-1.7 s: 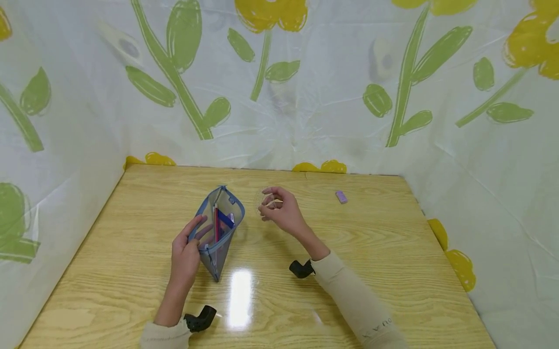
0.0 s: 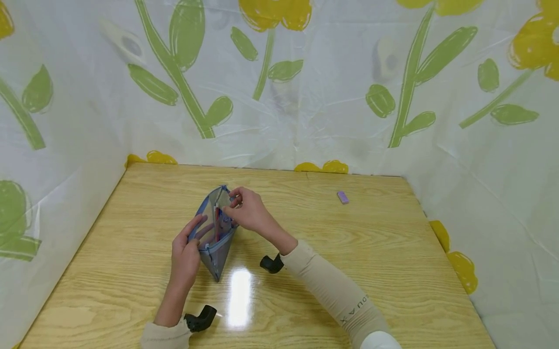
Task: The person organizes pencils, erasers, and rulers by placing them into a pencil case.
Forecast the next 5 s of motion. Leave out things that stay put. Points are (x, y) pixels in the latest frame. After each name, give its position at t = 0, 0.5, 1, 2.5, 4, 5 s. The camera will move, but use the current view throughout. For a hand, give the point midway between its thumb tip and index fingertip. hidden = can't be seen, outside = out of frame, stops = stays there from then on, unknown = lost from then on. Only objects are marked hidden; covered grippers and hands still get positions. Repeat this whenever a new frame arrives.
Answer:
light purple eraser: (342, 197) (342, 197) (342, 197) (340, 198) (312, 196) (259, 204)
right hand: (223, 204) (233, 201) (281, 213) (340, 201) (309, 197) (256, 208)

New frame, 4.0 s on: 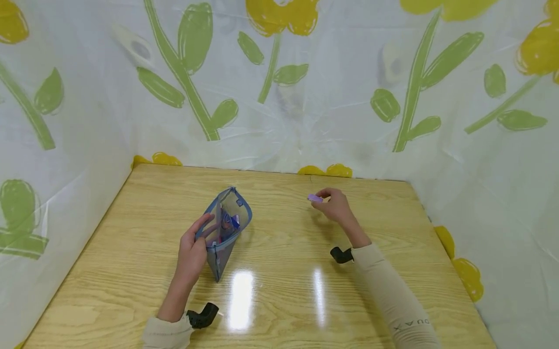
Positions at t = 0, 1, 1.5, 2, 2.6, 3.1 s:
light purple eraser: (315, 199) (263, 206) (248, 210) (236, 218) (226, 231) (210, 235)
left hand: (202, 225) (202, 226) (202, 227) (204, 226) (201, 227) (191, 229)
right hand: (313, 200) (260, 210) (245, 214) (233, 223) (231, 221) (261, 210)

